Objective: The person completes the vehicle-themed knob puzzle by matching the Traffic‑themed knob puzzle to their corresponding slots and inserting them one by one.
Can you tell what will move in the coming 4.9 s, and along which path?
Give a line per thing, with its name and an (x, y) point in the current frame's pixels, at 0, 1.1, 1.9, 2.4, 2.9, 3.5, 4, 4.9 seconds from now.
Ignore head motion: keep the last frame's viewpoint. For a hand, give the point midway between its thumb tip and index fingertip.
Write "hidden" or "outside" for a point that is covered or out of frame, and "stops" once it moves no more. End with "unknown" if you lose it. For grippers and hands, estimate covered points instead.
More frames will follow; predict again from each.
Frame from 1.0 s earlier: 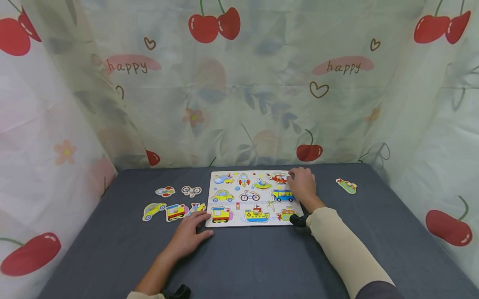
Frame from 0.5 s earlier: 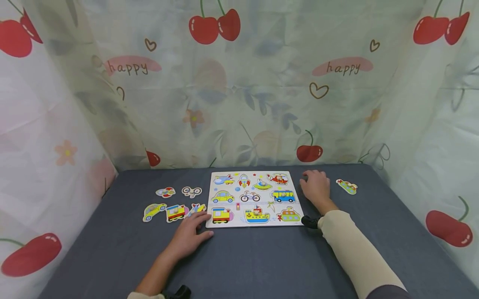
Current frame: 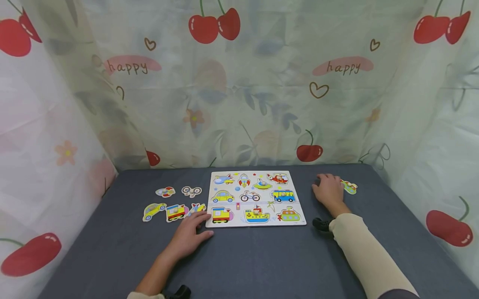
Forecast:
green submarine puzzle piece: (349, 188) (345, 186) (344, 186) (340, 190) (331, 190) (322, 193) (315, 196) (305, 204)
right hand: (314, 179) (333, 182) (341, 185) (342, 186) (333, 186) (323, 187) (316, 192) (305, 199)

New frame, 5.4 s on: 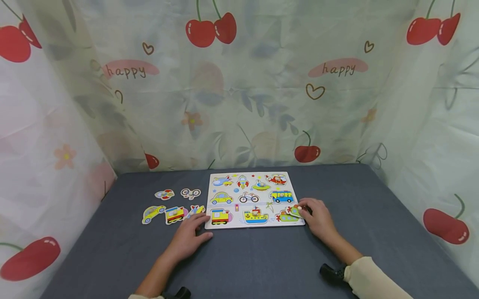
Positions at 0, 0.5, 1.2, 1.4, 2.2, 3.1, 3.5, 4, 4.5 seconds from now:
right hand: (297, 205) (289, 208) (285, 210) (285, 211) (284, 210) (290, 196) (288, 189) stops

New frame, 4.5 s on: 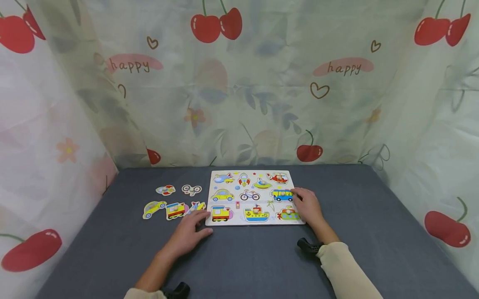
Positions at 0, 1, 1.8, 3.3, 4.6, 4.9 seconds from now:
bicycle puzzle piece: (192, 190) (192, 190) (192, 190) (193, 190) (206, 196) (216, 197)
left hand: (213, 219) (197, 194) (192, 189) (195, 189) (212, 192) (219, 194)

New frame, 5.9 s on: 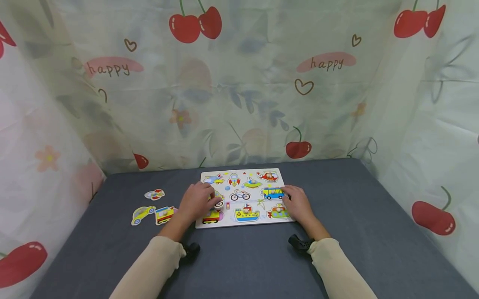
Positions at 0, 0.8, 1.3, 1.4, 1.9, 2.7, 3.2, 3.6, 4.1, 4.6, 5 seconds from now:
bicycle puzzle piece: (216, 201) (230, 201) (230, 200) (231, 200) (231, 199) (237, 196) stops
left hand: (218, 199) (230, 197) (232, 195) (232, 195) (234, 196) (236, 193) (238, 191) (239, 191) (239, 192) (238, 192) (234, 193)

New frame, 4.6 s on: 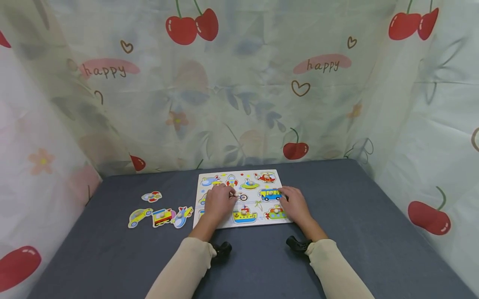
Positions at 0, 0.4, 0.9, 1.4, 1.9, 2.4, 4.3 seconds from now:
left hand: (236, 194) (231, 195) (219, 196) (208, 197) (197, 198) (186, 206) (183, 214)

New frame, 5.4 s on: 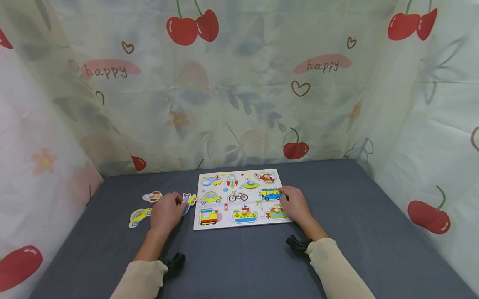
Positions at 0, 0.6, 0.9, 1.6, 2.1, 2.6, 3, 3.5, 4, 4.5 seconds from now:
blue and yellow airplane puzzle piece: (186, 203) (188, 197) (189, 195) (194, 185) (201, 179) (209, 178) (212, 179) stops
left hand: (187, 201) (188, 195) (189, 193) (197, 182) (204, 177) (210, 178) (212, 176) stops

